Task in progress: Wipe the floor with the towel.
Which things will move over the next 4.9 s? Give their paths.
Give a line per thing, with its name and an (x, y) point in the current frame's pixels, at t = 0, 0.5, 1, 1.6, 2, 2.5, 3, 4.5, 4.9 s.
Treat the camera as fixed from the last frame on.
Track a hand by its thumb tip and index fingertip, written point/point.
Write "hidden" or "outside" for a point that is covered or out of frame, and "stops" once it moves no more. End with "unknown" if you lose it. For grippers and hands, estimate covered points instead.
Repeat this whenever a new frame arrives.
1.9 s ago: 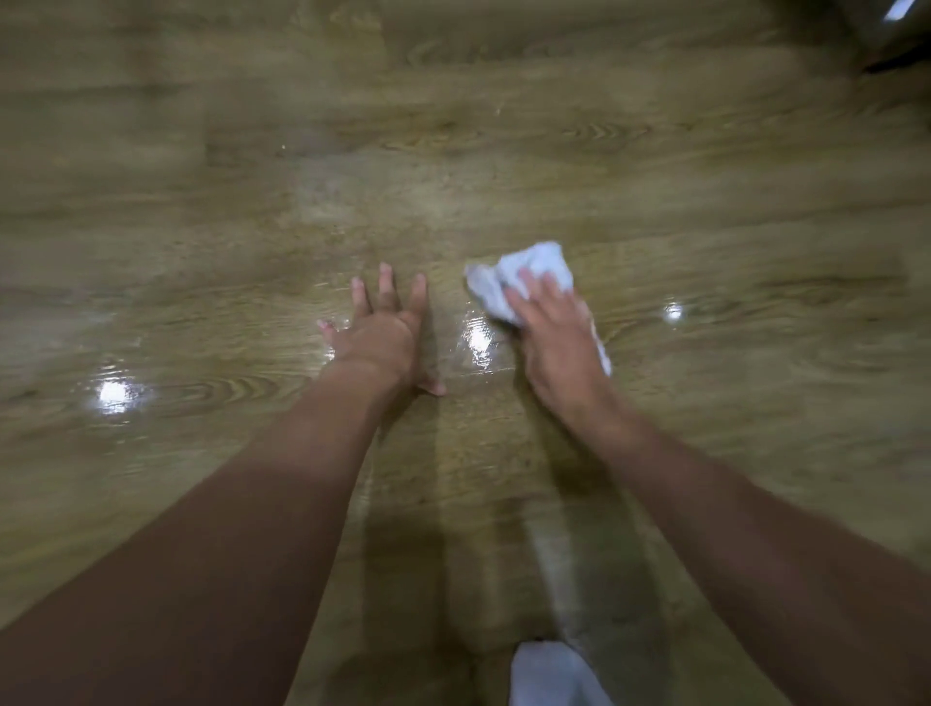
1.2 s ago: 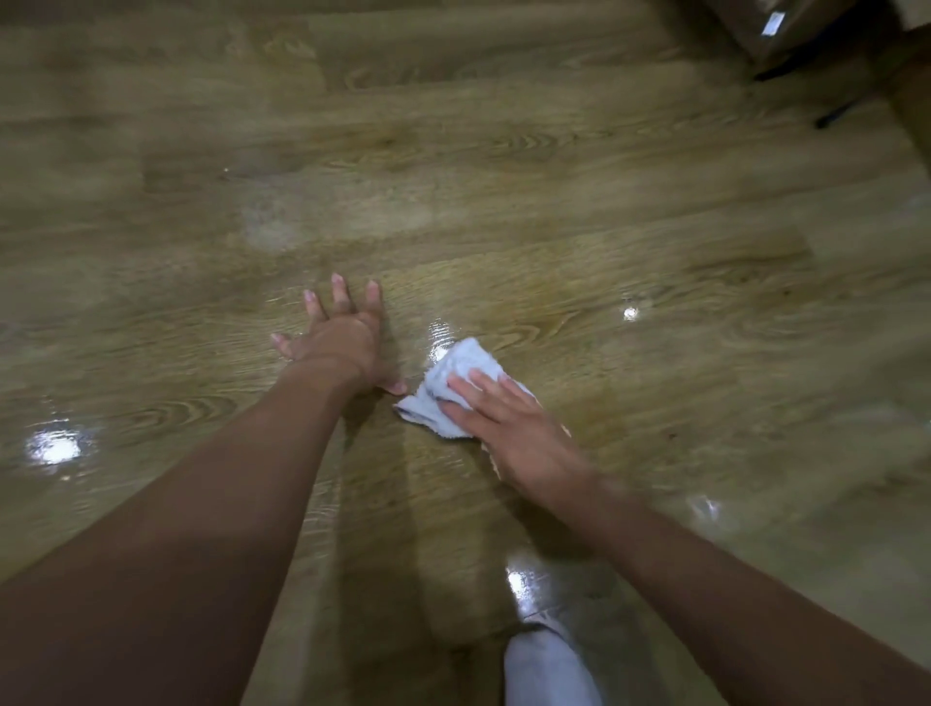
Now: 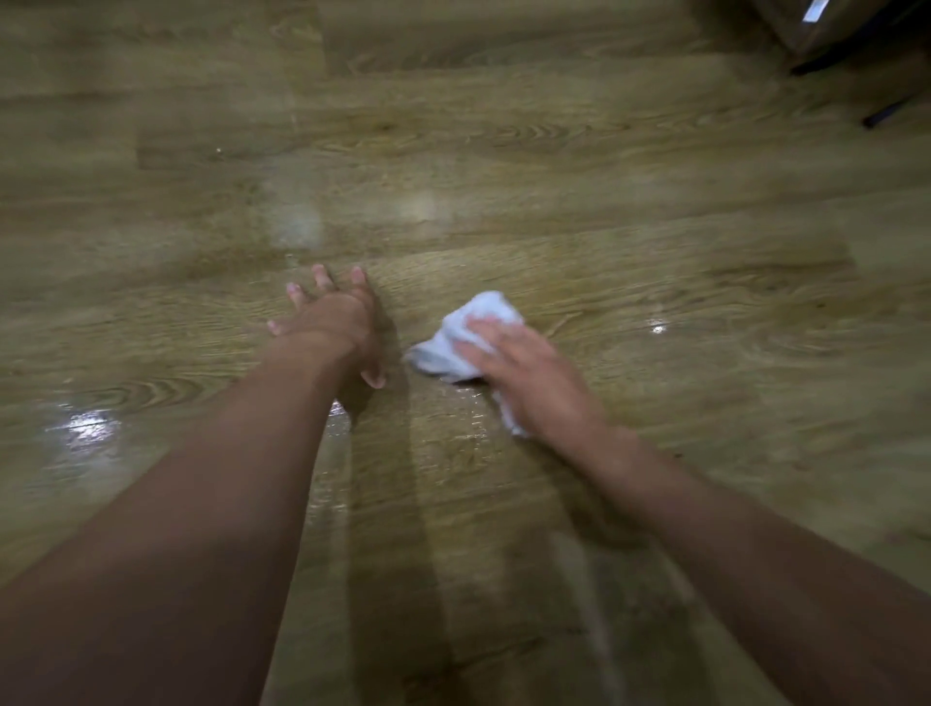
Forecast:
white towel: (480, 346) (555, 358) (603, 368) (679, 340) (696, 401) (675, 388) (666, 383) (485, 437) (410, 532)
left hand: (375, 385)/(356, 264) (497, 417)/(472, 287) (496, 419)/(474, 288) (564, 431)/(555, 307) (562, 428)/(555, 304) (564, 431)/(555, 311) (513, 467)/(503, 362) (415, 564)/(377, 424) (384, 566)/(333, 449)
right hand: (501, 370)/(463, 332) (568, 385)/(538, 355) (609, 397)/(580, 356) (686, 367)/(665, 324) (690, 440)/(676, 388) (663, 423)/(645, 374) (664, 403)/(650, 364) (491, 458)/(466, 414) (427, 580)/(373, 532)

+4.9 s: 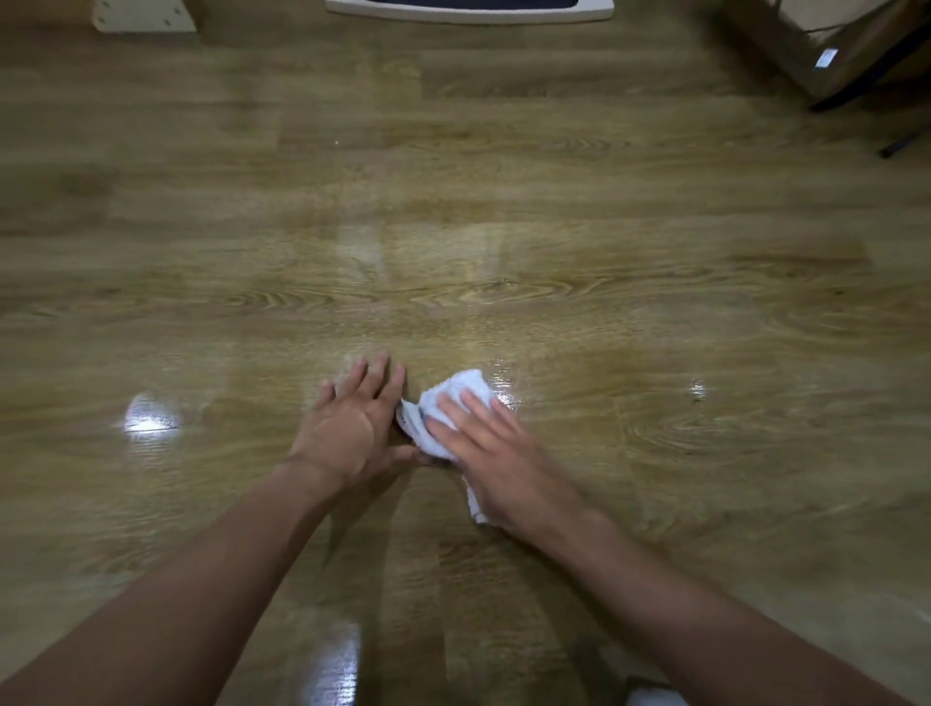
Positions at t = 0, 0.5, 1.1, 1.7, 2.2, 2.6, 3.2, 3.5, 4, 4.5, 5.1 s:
white towel: (457, 422) (398, 448) (346, 471) (348, 491) (274, 490) (252, 438) (196, 433) (200, 592) outside outside outside
left hand: (432, 449)/(400, 354) (358, 465)/(319, 377) (325, 517)/(254, 423) (312, 531)/(255, 421) (237, 550)/(166, 469) (221, 570)/(168, 467) (195, 655)/(91, 560) (187, 669)/(94, 558) outside/(71, 606) outside/(67, 601) outside/(120, 589)
right hand: (467, 469)/(427, 415) (394, 485)/(383, 423) (354, 499)/(320, 466) (373, 511)/(315, 482) (291, 519)/(244, 478) (269, 472)/(238, 427) (219, 446)/(177, 407) (242, 605)/(184, 580) outside outside outside

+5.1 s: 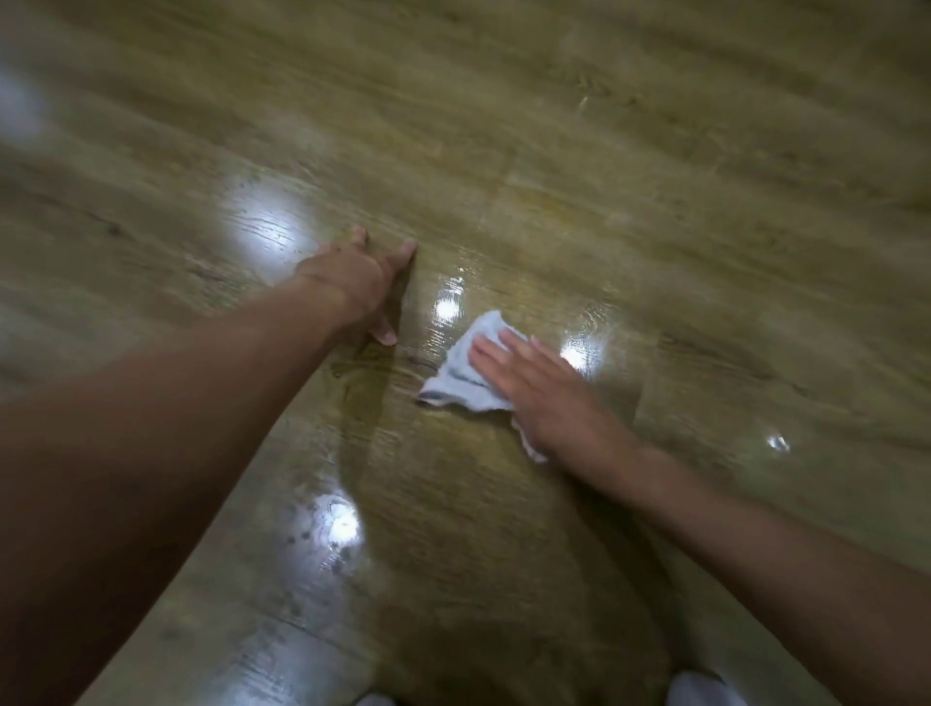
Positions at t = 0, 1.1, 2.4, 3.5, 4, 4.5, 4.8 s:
white towel: (484, 373) (606, 369) (743, 384) (765, 482) (789, 495) (825, 484) (877, 442)
left hand: (387, 347)/(411, 240) (510, 397)/(490, 312) (617, 449)/(663, 338) (661, 453)/(660, 373) (641, 464)/(727, 385) (707, 490)/(779, 382) (698, 489)/(778, 379)
right hand: (516, 392)/(474, 344) (642, 390)/(608, 341) (736, 416)/(743, 365) (789, 530)/(758, 458) (795, 537)/(786, 467) (826, 521)/(824, 458) (891, 492)/(908, 419)

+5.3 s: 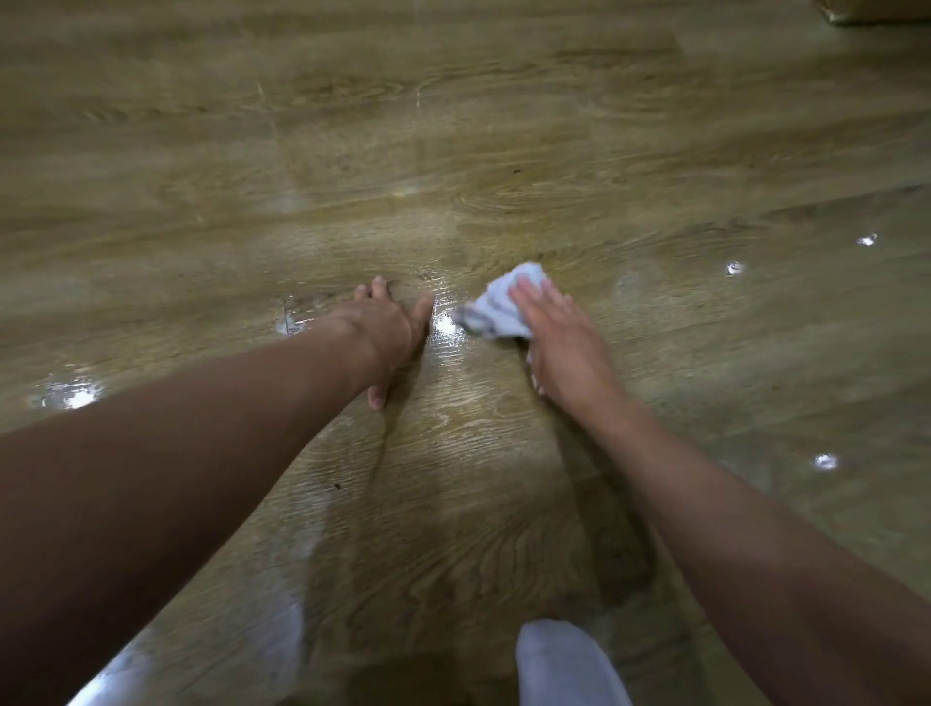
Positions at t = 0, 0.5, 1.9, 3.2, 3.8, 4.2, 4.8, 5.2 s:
white towel: (512, 310) (536, 359) (659, 332) (555, 430) (564, 427) (474, 454) (422, 509) (381, 477)
left hand: (374, 404)/(429, 283) (422, 408)/(437, 297) (475, 402)/(520, 292) (475, 399)/(501, 294) (478, 400)/(496, 312) (413, 449)/(422, 361) (326, 527)/(319, 385) (291, 534)/(261, 401)
right hand: (545, 345)/(518, 282) (572, 398)/(544, 339) (659, 366)/(662, 310) (594, 460)/(560, 406) (597, 461)/(568, 405) (495, 498)/(466, 441) (473, 537)/(415, 490) (402, 502)/(363, 458)

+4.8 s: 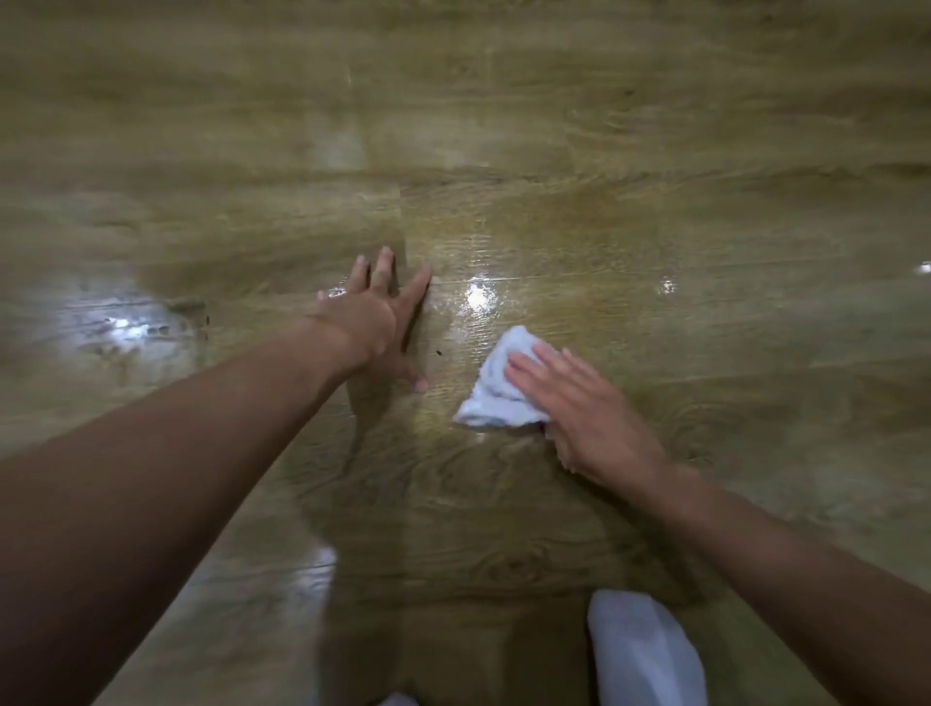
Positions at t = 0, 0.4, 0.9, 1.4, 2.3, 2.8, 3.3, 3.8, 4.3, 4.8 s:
white towel: (512, 387) (479, 351) (412, 347) (357, 337) (256, 361) (278, 406) (270, 453) (306, 444) (373, 546) (417, 490)
left hand: (424, 389)/(429, 261) (393, 389)/(375, 268) (337, 389)/(296, 273) (284, 386)/(271, 289) (132, 428)/(163, 346) (138, 405)/(166, 349) (168, 397)/(158, 351) (220, 478)/(207, 421) (260, 459)/(200, 423) (323, 453)/(307, 399)
right hand: (556, 420)/(510, 366) (496, 377)/(465, 331) (431, 375)/(399, 326) (378, 370)/(341, 324) (303, 365)/(235, 325) (325, 394)/(264, 379) (314, 446)/(256, 434) (348, 440)/(298, 426) (416, 554)/(356, 536) (451, 525)/(400, 481)

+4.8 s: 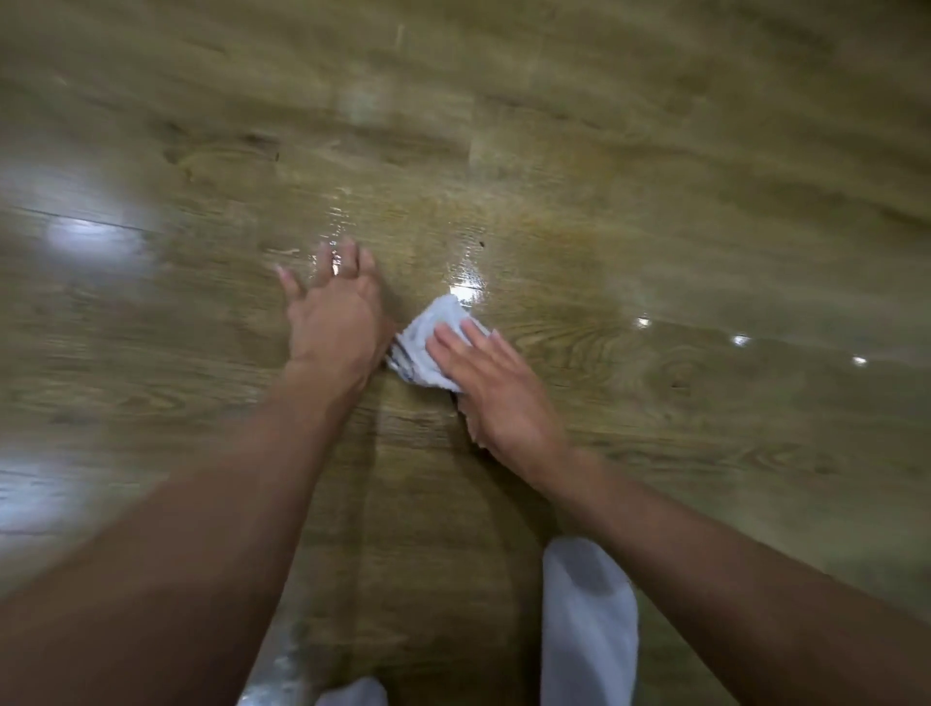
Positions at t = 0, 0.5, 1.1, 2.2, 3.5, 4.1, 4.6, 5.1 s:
white towel: (444, 352) (479, 297) (530, 328) (619, 349) (704, 420) (758, 385) (763, 395) (795, 423)
left hand: (364, 302)/(356, 254) (363, 286)/(354, 254) (480, 306)/(462, 272) (541, 382)/(527, 295) (590, 412)/(585, 298) (569, 421)/(632, 337) (615, 445)/(629, 328) (593, 437)/(669, 357)
right hand: (466, 391)/(431, 340) (491, 326)/(468, 283) (537, 356)/(515, 310) (615, 375)/(614, 334) (727, 459)/(713, 406) (769, 419)/(763, 376) (777, 427)/(778, 383) (808, 462)/(803, 417)

